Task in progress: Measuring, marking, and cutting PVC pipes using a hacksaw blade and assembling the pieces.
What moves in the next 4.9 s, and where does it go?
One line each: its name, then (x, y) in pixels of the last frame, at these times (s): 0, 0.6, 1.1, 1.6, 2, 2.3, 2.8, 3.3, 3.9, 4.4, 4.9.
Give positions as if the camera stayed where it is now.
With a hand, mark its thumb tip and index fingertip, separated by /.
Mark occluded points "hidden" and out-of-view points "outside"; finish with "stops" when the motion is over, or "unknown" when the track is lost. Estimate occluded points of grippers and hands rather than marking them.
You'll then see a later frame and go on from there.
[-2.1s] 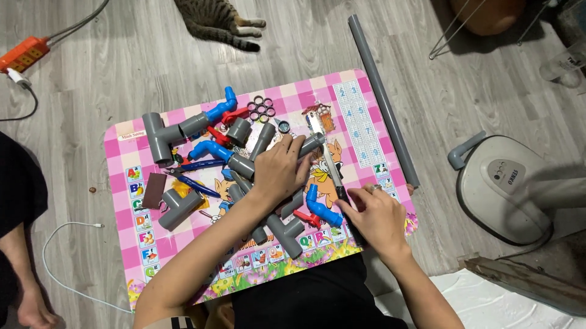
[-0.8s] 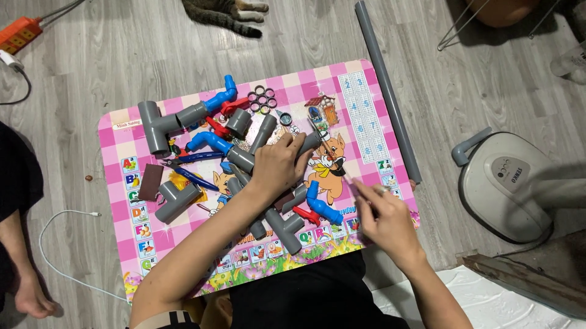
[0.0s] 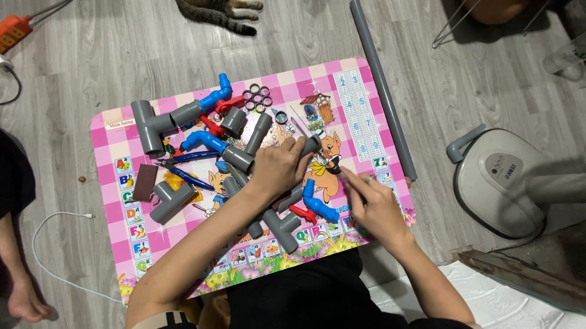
hacksaw blade: (331, 163) (329, 158) (321, 148) (322, 152) (316, 157) (307, 139) (301, 130) (299, 122) (304, 132) (312, 129) (309, 132)
short grey PVC pipe: (305, 150) (303, 150) (299, 145) (283, 129) (265, 118) (281, 131) (270, 115) (278, 119) (277, 115) (293, 130) (301, 143)
left hand: (308, 153)/(302, 138) (310, 156)/(302, 142) (299, 148)/(291, 133) (288, 135)/(276, 117) (277, 125)/(263, 108) (288, 138)/(278, 120) (277, 122)/(267, 106) (284, 123)/(273, 103) (282, 116)/(271, 102) (297, 134)/(288, 117) (306, 142)/(298, 127)
right hand: (349, 187)/(339, 173) (342, 177)/(331, 162) (339, 174)/(328, 157) (340, 175)/(329, 159) (335, 178)/(323, 160) (328, 166)/(317, 149) (321, 155)/(312, 138) (321, 153)/(311, 136) (317, 157)/(318, 132) (318, 153)/(315, 131) (322, 150)/(315, 128)

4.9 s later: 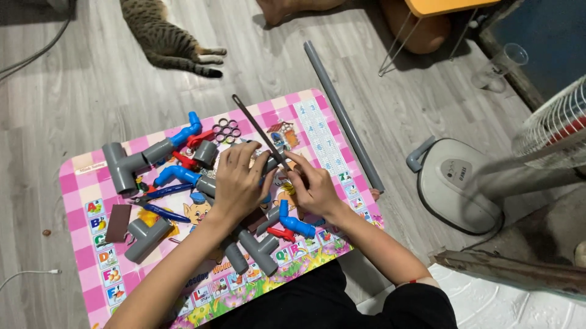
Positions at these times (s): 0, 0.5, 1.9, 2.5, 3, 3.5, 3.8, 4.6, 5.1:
hacksaw blade: (277, 154) (278, 160) (277, 161) (301, 151) (304, 148) (311, 145) (312, 147) (311, 141) (302, 143)
right hand: (291, 169)/(282, 150) (285, 175)/(282, 157) (287, 176)/(284, 151) (293, 168)/(286, 152) (290, 169)/(290, 163) (289, 167)/(292, 161) (295, 164)/(296, 163) (290, 161)/(292, 164) (279, 172)/(285, 162)

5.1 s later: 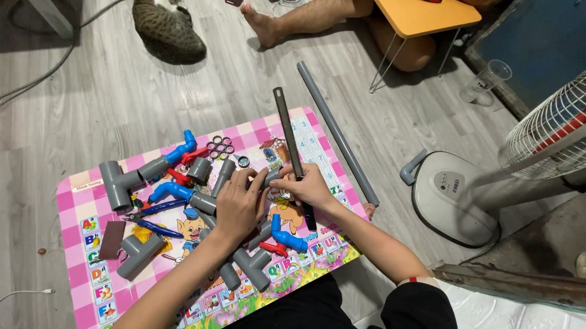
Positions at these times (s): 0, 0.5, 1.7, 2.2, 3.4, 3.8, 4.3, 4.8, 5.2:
right hand: (274, 186)/(279, 176) (275, 185)/(280, 179) (280, 182)/(282, 175) (281, 183)/(282, 178) (279, 182)/(279, 177) (277, 180)/(279, 175) (277, 179)/(278, 175) (284, 175)/(283, 180) (285, 174)/(285, 182)

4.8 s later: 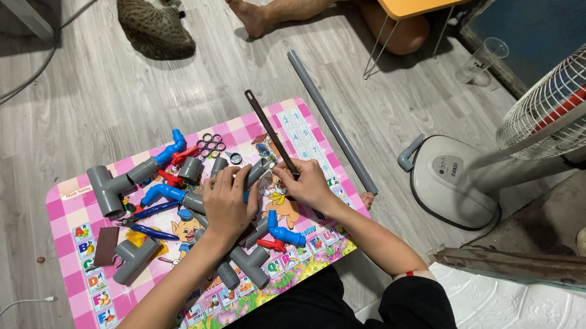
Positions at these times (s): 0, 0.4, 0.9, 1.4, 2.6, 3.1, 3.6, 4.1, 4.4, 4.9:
hacksaw blade: (285, 156) (284, 156) (265, 167) (259, 172) (263, 173) (264, 174) (264, 173) (263, 172) (264, 172) (267, 175)
right hand: (276, 170)/(275, 175) (277, 169)/(278, 177) (278, 174)/(261, 158) (270, 178)/(259, 161) (272, 176)/(260, 167) stops

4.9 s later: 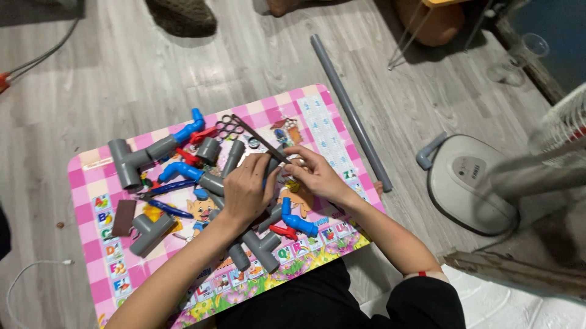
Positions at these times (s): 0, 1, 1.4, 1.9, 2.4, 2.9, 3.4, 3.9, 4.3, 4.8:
hacksaw blade: (287, 162) (284, 160) (285, 161) (286, 160) (284, 161) (285, 161) (286, 161) (293, 164) (298, 179) (298, 181)
short grey PVC pipe: (272, 165) (273, 166) (274, 167) (273, 166) (273, 168) (273, 167) (273, 167) (276, 169) (282, 172) (280, 175)
left hand: (279, 165)/(269, 157) (281, 166)/(271, 157) (281, 166)/(272, 158) (281, 166)/(271, 156) (280, 168)/(271, 157) (280, 168)/(270, 157) (280, 167)/(270, 154) (284, 171)/(273, 156) (286, 175)/(278, 161) (284, 179)/(275, 166)
right hand: (289, 166)/(280, 152) (290, 165)/(281, 154) (290, 166)/(282, 154) (290, 165)/(281, 154) (291, 165)/(281, 154) (291, 165)/(282, 155) (290, 165)/(281, 155) (292, 171)/(294, 159) (301, 182)/(304, 177) (301, 183)/(303, 179)

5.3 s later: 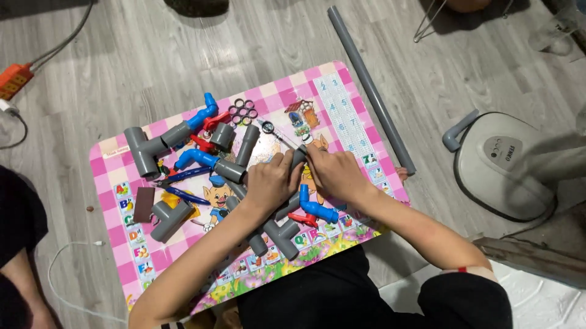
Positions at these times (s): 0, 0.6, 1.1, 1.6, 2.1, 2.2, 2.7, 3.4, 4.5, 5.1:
hacksaw blade: (307, 155) (308, 161) (309, 168) (304, 167) (301, 164) (311, 179) (305, 170) (305, 143) (300, 154) (300, 154)
short grey PVC pipe: (296, 160) (296, 162) (288, 156) (286, 160) (289, 166) (290, 163) (290, 162) (280, 151) (287, 152) (287, 152)
left hand: (302, 162)/(292, 149) (296, 164)/(287, 151) (291, 163)/(281, 148) (289, 167)/(282, 153) (291, 169)/(283, 156) (290, 169)/(282, 155) (290, 171)/(282, 157) (283, 160)/(274, 144) (284, 162)/(280, 143) (284, 162)/(281, 144)
right hand: (312, 158)/(314, 156) (312, 166)/(318, 166) (310, 169)/(316, 169) (307, 171)/(312, 170) (306, 171)/(311, 171) (312, 178)/(316, 178) (305, 164)/(306, 160) (301, 148)/(299, 134) (301, 146)/(295, 147) (300, 147)/(294, 148)

